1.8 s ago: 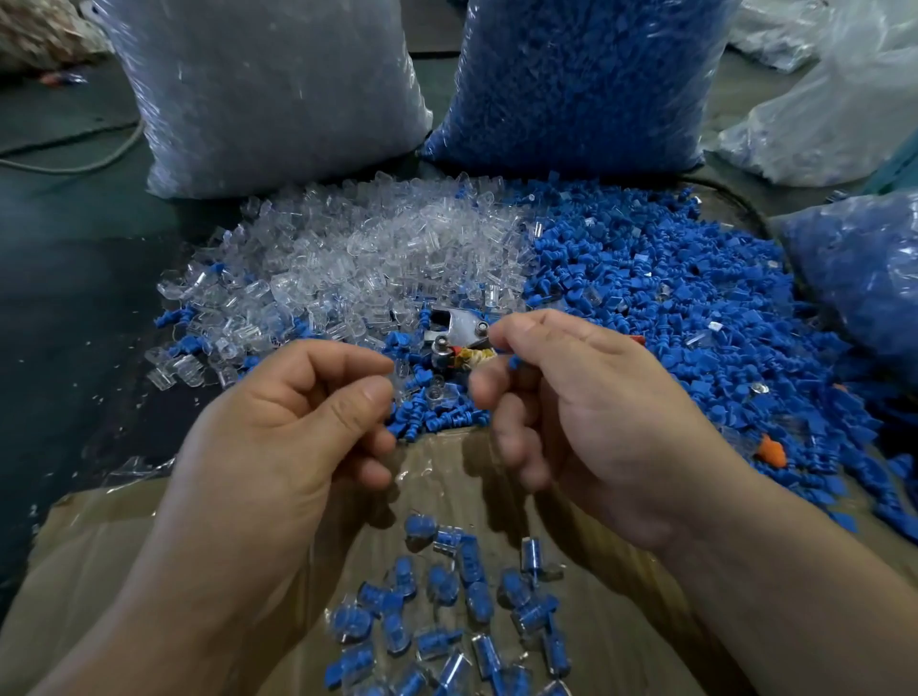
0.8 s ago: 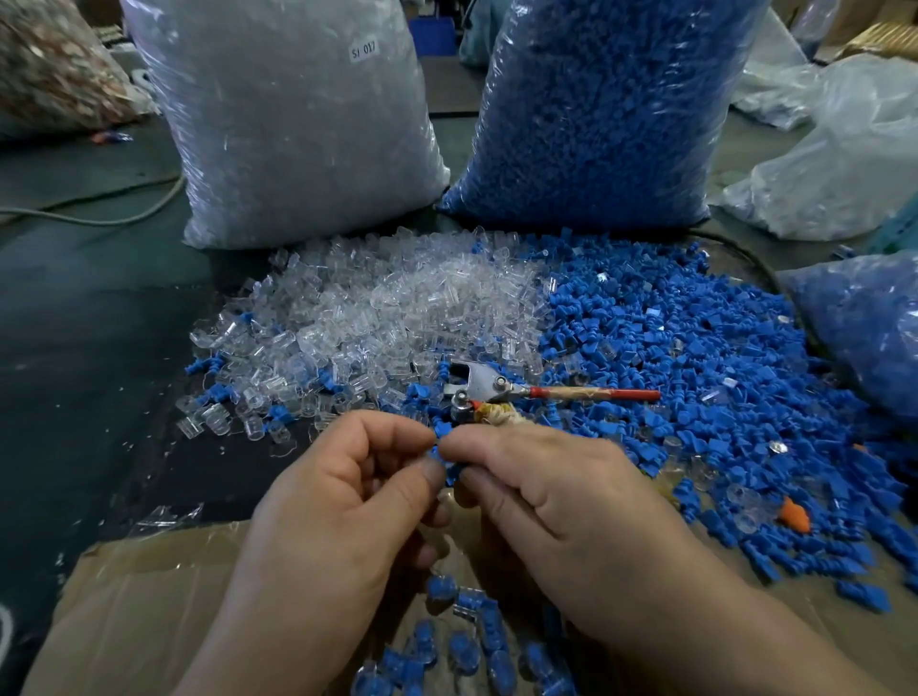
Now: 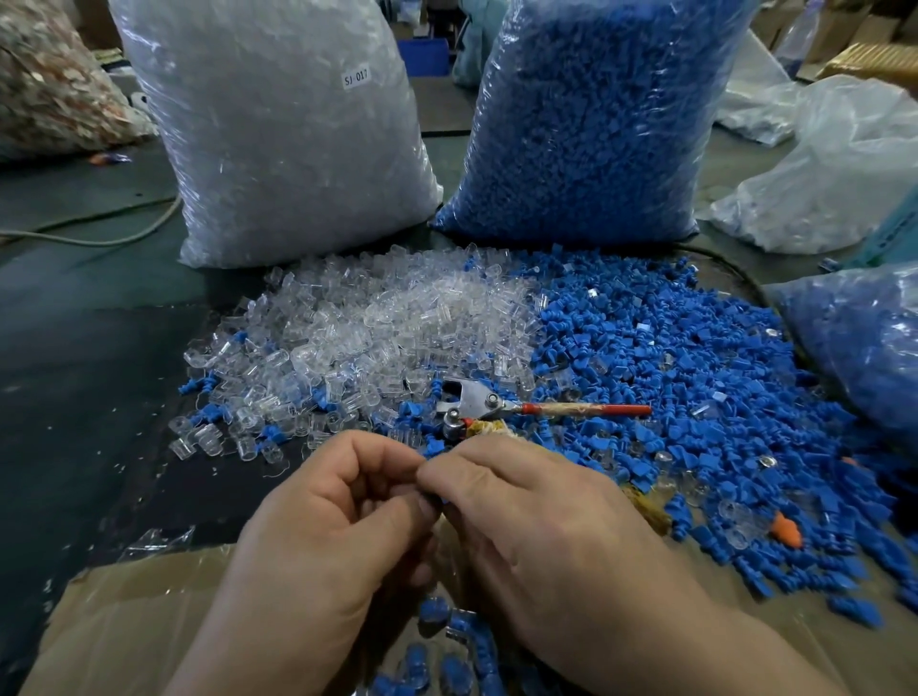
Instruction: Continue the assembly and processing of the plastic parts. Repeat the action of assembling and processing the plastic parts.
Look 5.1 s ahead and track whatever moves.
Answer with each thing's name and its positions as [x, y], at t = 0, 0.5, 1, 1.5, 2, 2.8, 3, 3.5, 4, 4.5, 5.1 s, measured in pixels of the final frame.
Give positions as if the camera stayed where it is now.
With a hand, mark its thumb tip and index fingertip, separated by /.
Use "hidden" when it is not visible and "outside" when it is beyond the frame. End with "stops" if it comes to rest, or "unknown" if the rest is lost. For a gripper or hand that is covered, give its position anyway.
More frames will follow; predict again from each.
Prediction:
pliers with red and yellow taped handles: [505, 416] [504, 428] [477, 469] [483, 477] [496, 455] [507, 429] stops
blue and clear plastic part: [427, 492] [413, 466] [381, 465] [390, 469] [375, 458] [430, 477] [440, 486] [415, 592] [422, 601] stops
left hand: [444, 527]/[435, 485] [412, 488]/[414, 460] [388, 489]/[393, 451] [387, 498]/[398, 462] [369, 478]/[375, 453] [408, 466]/[431, 481] [422, 487]/[429, 507] [416, 584]/[432, 550] [431, 503]/[399, 409] [410, 490]/[420, 456] [423, 481]/[422, 430]
right hand: [445, 511]/[409, 467] [508, 463]/[520, 395] [514, 510]/[486, 423] [499, 520]/[476, 443] [493, 495]/[499, 415] [453, 488]/[461, 488] [437, 495]/[463, 533] [452, 512]/[488, 500] [406, 497]/[417, 433] [434, 467]/[455, 483] [426, 459]/[426, 466]

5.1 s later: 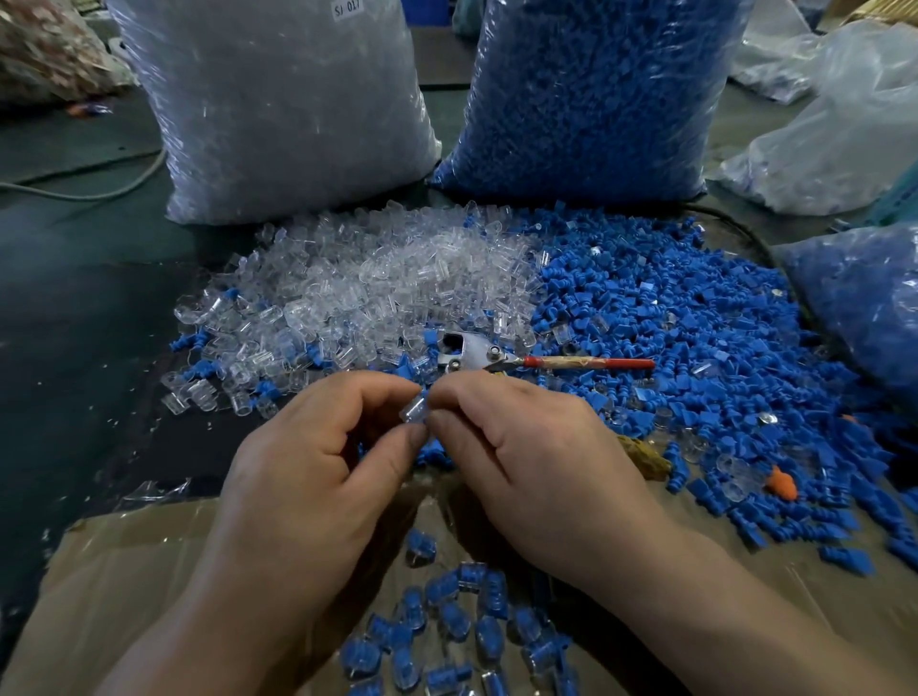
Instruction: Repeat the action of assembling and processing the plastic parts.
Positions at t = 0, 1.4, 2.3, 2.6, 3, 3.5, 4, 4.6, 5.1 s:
pliers with red and yellow taped handles: [505, 363] [505, 363] [505, 363] [505, 363] [503, 377] [483, 400] [480, 409] [484, 418] [493, 381]
blue and clear plastic part: [415, 410] [471, 408] [429, 422] [420, 431] [410, 419] [375, 381] [383, 393] [384, 393] [418, 436]
left hand: [422, 432]/[421, 381] [401, 417]/[410, 392] [420, 440]/[431, 410] [423, 441]/[416, 419] [405, 451]/[408, 414] [367, 415]/[371, 382] [368, 420]/[379, 381] [374, 417]/[379, 382] [411, 432]/[418, 409]
right hand: [425, 408]/[425, 418] [469, 412]/[473, 399] [442, 427]/[420, 403] [474, 433]/[460, 344] [512, 420]/[527, 341] [505, 452]/[489, 373] [515, 463]/[479, 367] [495, 463]/[486, 412] [478, 413]/[492, 355]

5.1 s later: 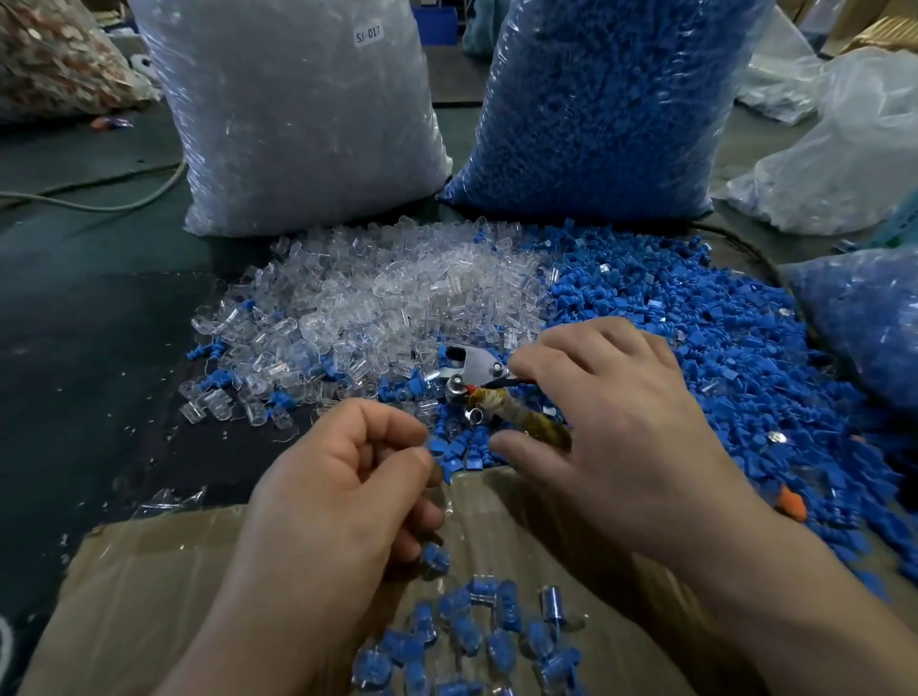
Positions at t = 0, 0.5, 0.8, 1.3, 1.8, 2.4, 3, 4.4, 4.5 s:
blue and clear plastic part: [429, 449] [437, 445] [463, 497] [442, 574] stops
left hand: [422, 445]/[431, 423] [421, 420]/[434, 468] [455, 511]/[465, 482] [442, 534]/[438, 516] [432, 468]/[427, 440] [398, 452]/[396, 378] [411, 452]/[422, 421] [458, 453]/[464, 388] [454, 463]/[459, 406]
right hand: [489, 428]/[502, 370] [443, 451]/[451, 449] [465, 486]/[496, 531] [456, 536]/[474, 543] [452, 446]/[451, 447] [405, 482]/[426, 417] [447, 437]/[455, 431] [451, 445]/[455, 449] [443, 447]/[450, 448]

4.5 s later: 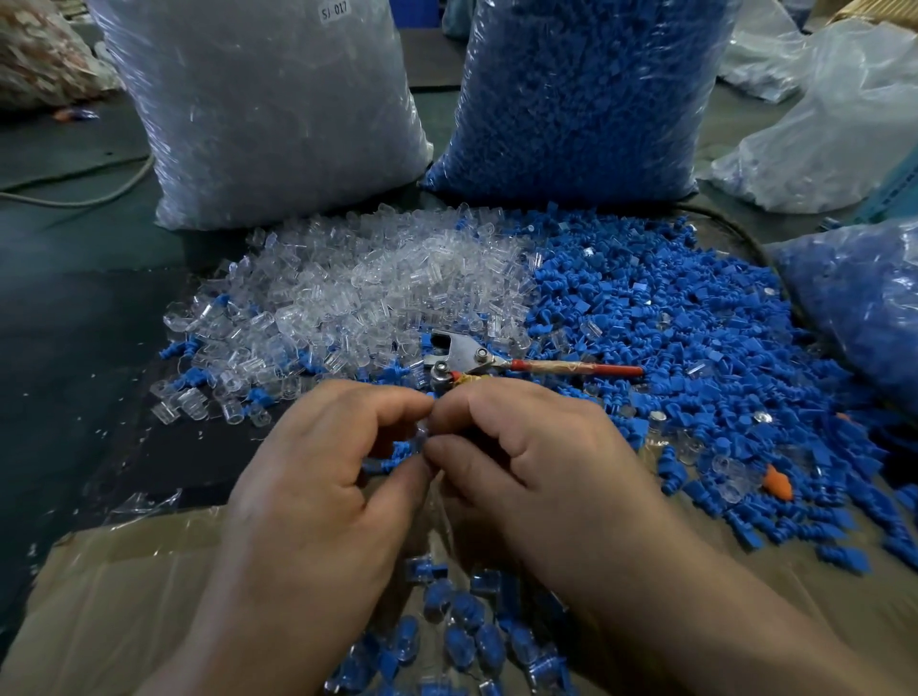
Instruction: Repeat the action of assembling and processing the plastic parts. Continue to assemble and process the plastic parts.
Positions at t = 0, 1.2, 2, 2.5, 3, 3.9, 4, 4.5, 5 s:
pliers with red and yellow taped handles: [495, 367] [510, 339] [483, 430] [507, 389] [509, 379] stops
blue and clear plastic part: [422, 432] [391, 408] [382, 416] [385, 425] [432, 445] [462, 500] [444, 520] [430, 567] [430, 567]
left hand: [439, 455]/[442, 396] [385, 445]/[391, 413] [377, 441]/[389, 405] [371, 440]/[381, 412] [429, 457]/[432, 419] [472, 546]/[466, 541] [445, 554]/[463, 536] [410, 469]/[388, 438] [412, 453]/[404, 406]
right hand: [426, 439]/[434, 440] [530, 398]/[519, 321] [487, 477]/[470, 401] [497, 428]/[513, 353] [444, 462]/[454, 451] [459, 485]/[511, 546] [462, 463]/[517, 493] [433, 487]/[482, 450] [421, 441]/[465, 432]

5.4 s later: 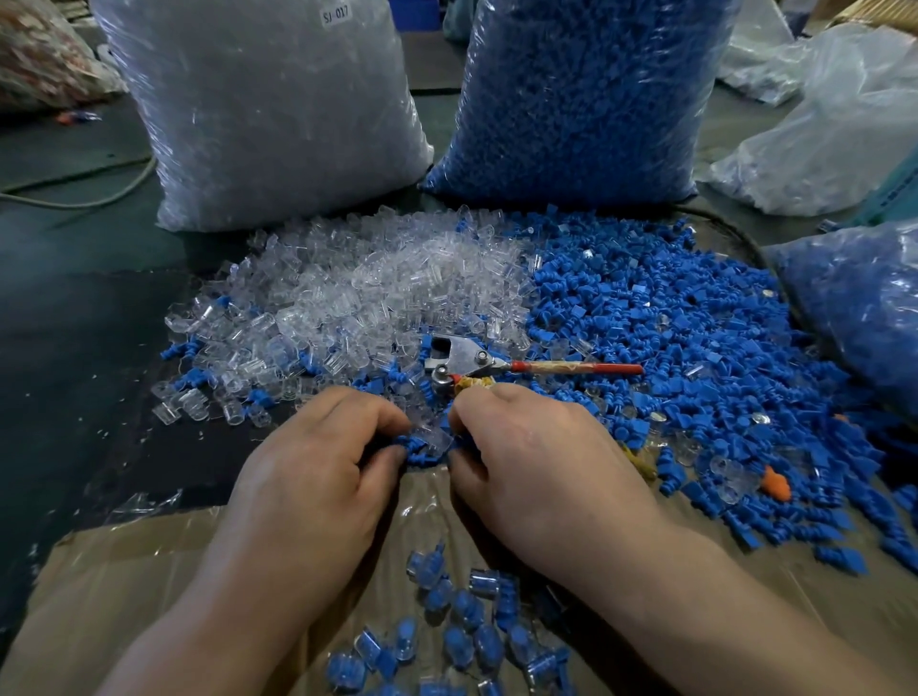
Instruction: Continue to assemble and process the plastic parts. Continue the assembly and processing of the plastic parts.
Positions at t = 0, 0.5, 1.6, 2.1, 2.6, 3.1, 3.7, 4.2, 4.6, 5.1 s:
pliers with red and yellow taped handles: [499, 372] [499, 372] [499, 372] [499, 372] [499, 372] [493, 387] [453, 405] [464, 423] [472, 412] [455, 371]
blue and clear plastic part: hidden [424, 444] [430, 407] [416, 429] [401, 425] [385, 419] [363, 394] [365, 395] [350, 388] [416, 442]
left hand: [397, 457]/[409, 441] [427, 453]/[435, 415] [402, 423]/[378, 411] [411, 449]/[421, 416] [408, 441]/[397, 420] [383, 451]/[388, 418] [371, 414]/[359, 392] [371, 427]/[362, 392] [340, 412]/[338, 386] [410, 442]/[409, 411]
right hand: [446, 439]/[461, 444] [436, 431]/[432, 432] [443, 406]/[440, 411] [427, 429]/[418, 429] [483, 411]/[486, 314] [489, 424]/[508, 338] [492, 445]/[471, 366] [473, 462]/[461, 395] [481, 453]/[481, 387] [439, 440]/[453, 421]

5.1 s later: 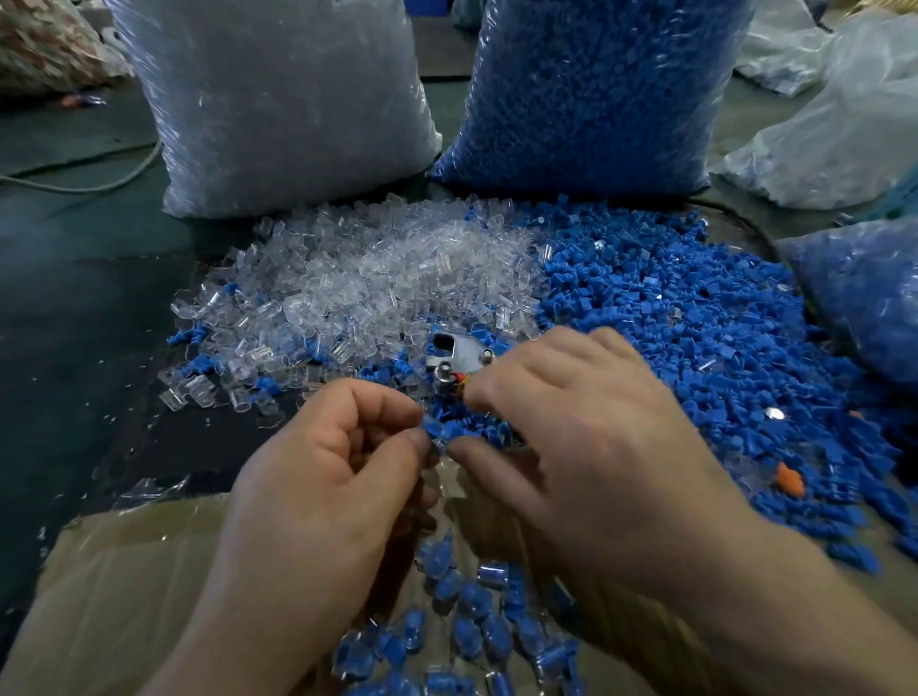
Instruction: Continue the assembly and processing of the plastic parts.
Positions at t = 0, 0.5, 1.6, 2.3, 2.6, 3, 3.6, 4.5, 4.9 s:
pliers with red and yellow taped handles: [466, 359] [466, 359] [466, 359] [466, 359] [466, 359] [466, 359] [502, 380] [480, 403] [485, 411]
blue and clear plastic part: [430, 431] [436, 435] [434, 535] stops
blue and clear plastic part: hidden hidden hidden [454, 412] [434, 420] [431, 429] [403, 412] [375, 377] [384, 383]
left hand: [424, 430]/[422, 399] [416, 411]/[429, 447] [439, 462]/[438, 428] [406, 427]/[403, 400] [421, 432]/[429, 393] [448, 451]/[430, 418] [394, 430]/[403, 409] [372, 404]/[367, 374] [374, 408]/[370, 376]
right hand: [453, 429]/[467, 410] [451, 430]/[466, 449] [443, 438]/[441, 430] [465, 398]/[463, 423] [449, 409]/[440, 418] [452, 426]/[443, 415] [486, 422]/[516, 334] [511, 453]/[482, 363] [506, 458]/[479, 378]

